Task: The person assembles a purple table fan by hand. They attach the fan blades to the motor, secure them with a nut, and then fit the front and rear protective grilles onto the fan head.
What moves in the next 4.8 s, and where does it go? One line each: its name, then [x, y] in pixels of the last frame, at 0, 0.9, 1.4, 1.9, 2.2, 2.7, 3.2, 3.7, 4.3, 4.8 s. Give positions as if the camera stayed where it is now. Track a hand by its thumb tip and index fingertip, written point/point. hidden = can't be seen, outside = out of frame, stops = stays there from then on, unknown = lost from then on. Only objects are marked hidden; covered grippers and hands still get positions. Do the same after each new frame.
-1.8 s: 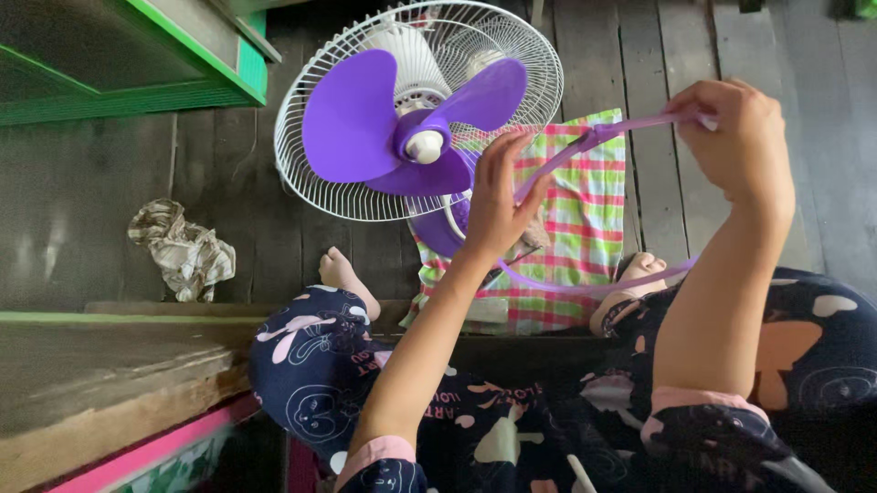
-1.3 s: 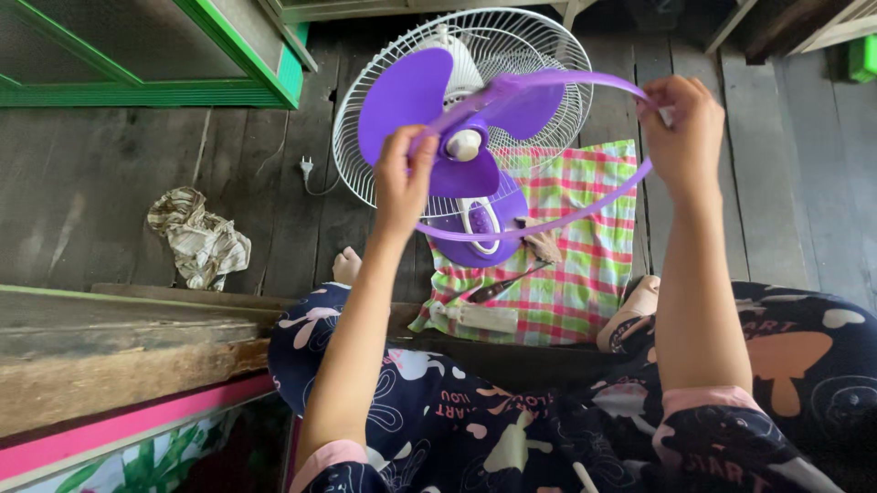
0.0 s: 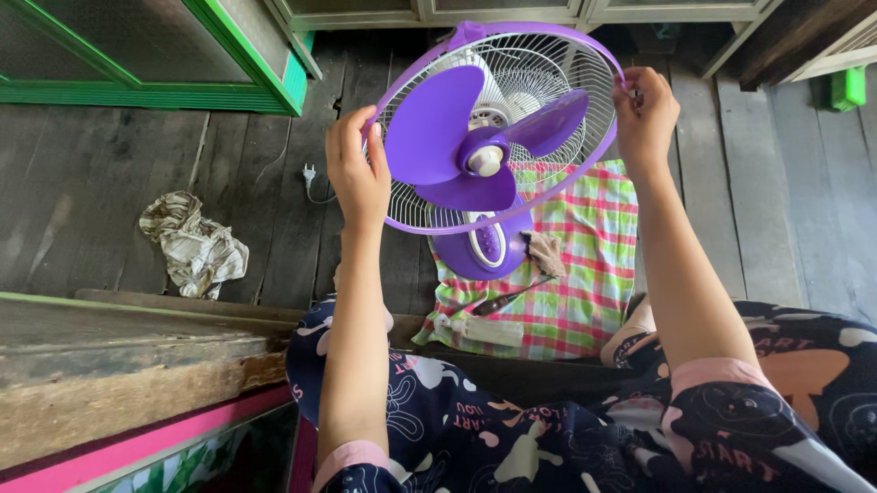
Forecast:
left hand: [376, 126]/[370, 110] [366, 169]/[354, 162] [368, 170]/[358, 169] [363, 162]/[356, 163] [363, 162]/[357, 164] [363, 152]/[357, 147] stops
right hand: [618, 86]/[623, 80] [614, 120]/[623, 113] [617, 120]/[621, 115] [618, 108]/[626, 100] [615, 115]/[622, 112] [611, 89]/[616, 83] [612, 83]/[615, 75] [620, 78]/[618, 69] [615, 80]/[617, 70] [613, 77]/[616, 69]

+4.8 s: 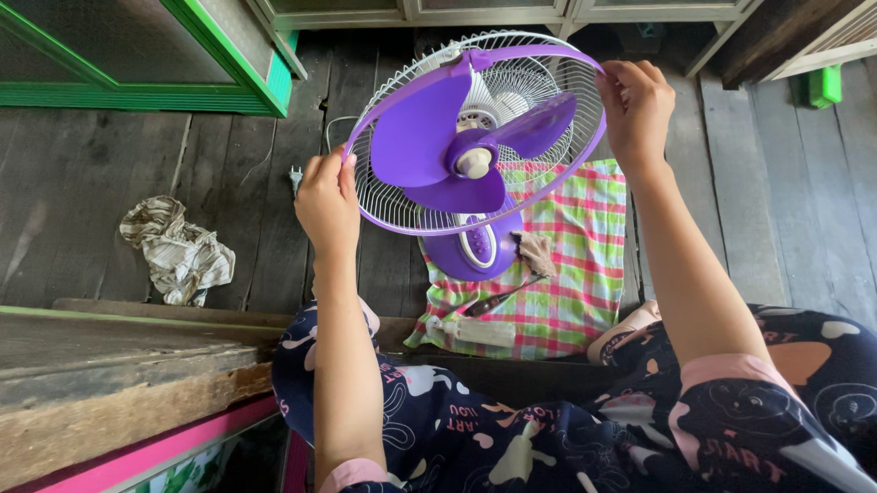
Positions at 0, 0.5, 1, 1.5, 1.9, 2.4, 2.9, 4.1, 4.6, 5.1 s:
left hand: [350, 155]/[344, 149] [400, 94]/[398, 70] [440, 69]/[435, 54] [442, 66]/[436, 48] [440, 77]/[437, 56] [354, 142]/[349, 126] [355, 200]/[354, 194] [430, 232]/[422, 226] [443, 237]/[429, 226] [449, 239]/[438, 236]
right hand: [599, 76]/[602, 69] [569, 56]/[569, 39] [524, 45]/[525, 36] [523, 50]/[517, 34] [519, 54]/[513, 31] [595, 94]/[592, 76] [581, 165]/[585, 165] [522, 217]/[523, 215] [517, 222]/[523, 219] [490, 234]/[492, 231]

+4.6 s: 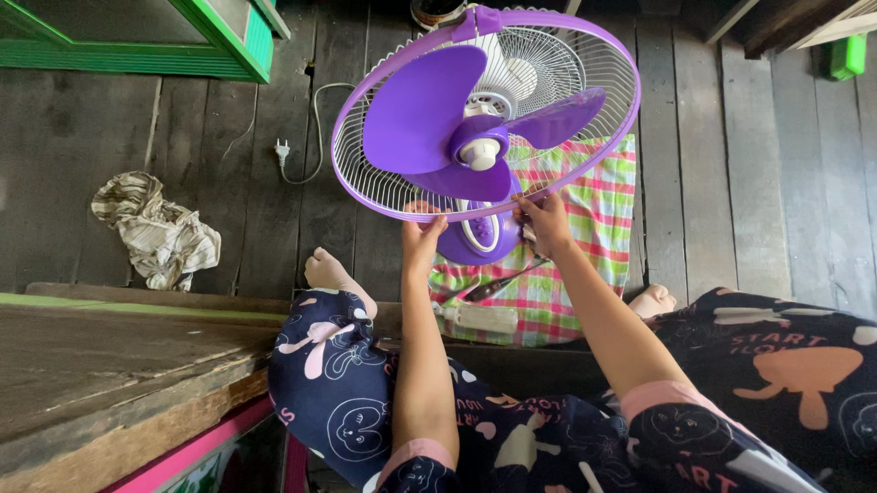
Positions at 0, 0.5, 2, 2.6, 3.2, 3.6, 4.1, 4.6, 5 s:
purple and white table fan: [478, 153] [478, 153] [486, 147] [503, 144] [530, 120] [531, 113] [538, 116] [534, 109] [534, 110]
left hand: [443, 216]/[428, 204] [448, 219]/[437, 214] [419, 211]/[418, 209] [350, 165]/[344, 155] [372, 112]/[371, 86] [401, 77]/[393, 71] [441, 73]/[426, 65] [460, 78]/[440, 60] [465, 83]/[438, 67]
right hand: [522, 201]/[528, 197] [492, 213]/[494, 210] [543, 185]/[539, 185] [620, 114]/[618, 115] [639, 76]/[639, 70] [632, 40]/[635, 26] [589, 24]/[591, 8] [583, 34]/[585, 16] [578, 36]/[584, 21]

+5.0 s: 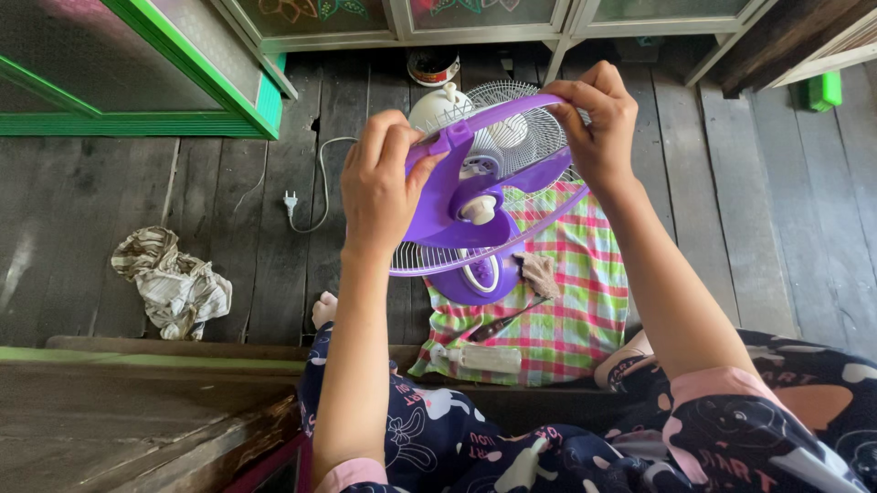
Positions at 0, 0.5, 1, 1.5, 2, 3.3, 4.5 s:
purple plastic grille ring: [474, 183] [474, 185] [478, 189] [476, 191] [474, 192] [471, 183] [473, 162]
left hand: [441, 153]/[415, 141] [431, 138]/[409, 139] [433, 143]/[410, 143] [428, 147]/[406, 144] [427, 152]/[408, 142] [399, 152]/[399, 136] [357, 239]/[351, 238]
right hand: [543, 102]/[547, 90] [536, 105]/[542, 90] [470, 120]/[478, 94] [469, 122]/[482, 102] [448, 146]/[489, 101] [519, 96]/[505, 84] [583, 179]/[589, 176]

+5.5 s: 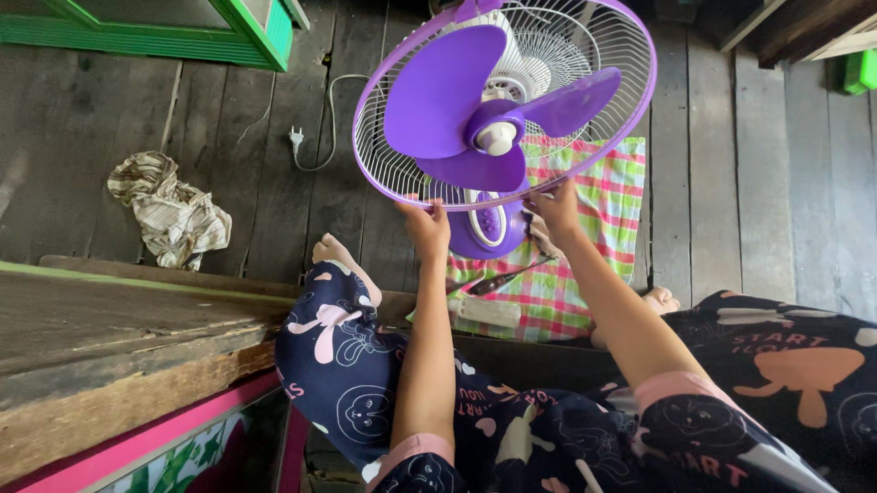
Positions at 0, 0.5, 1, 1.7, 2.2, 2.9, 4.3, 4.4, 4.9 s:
left hand: [439, 202]/[414, 195] [440, 205]/[416, 200] [462, 202]/[450, 200] [460, 202]/[448, 202] [435, 194]/[432, 194] [386, 154]/[358, 141] [476, 19]/outside [457, 25]/outside [432, 46]/[426, 12]
right hand: [533, 195]/[549, 180] [516, 197]/[522, 191] [513, 198]/[518, 194] [595, 154]/[604, 139] [618, 129]/[622, 127] [626, 72]/[651, 44] [569, 13]/outside [577, 20]/[590, 1] [574, 77]/outside

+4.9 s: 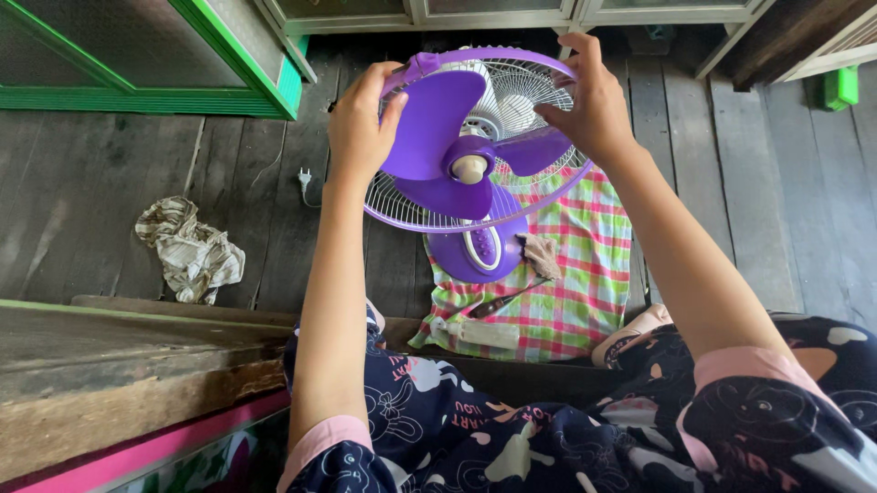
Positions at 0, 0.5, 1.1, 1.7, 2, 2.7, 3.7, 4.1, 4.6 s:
left hand: [406, 94]/[398, 68] [388, 90]/[395, 70] [399, 95]/[397, 77] [399, 95]/[397, 77] [400, 98]/[400, 79] [407, 98]/[403, 82] [359, 146]/[355, 127] [359, 201]/[351, 189] [385, 234]/[375, 224]
right hand: [536, 111]/[567, 42] [560, 69]/[562, 67] [500, 172]/[505, 158] [470, 167]/[472, 126] [463, 167]/[481, 141] [467, 168]/[486, 144] [566, 73]/[550, 63] [591, 99]/[583, 83] [550, 188]/[558, 178]

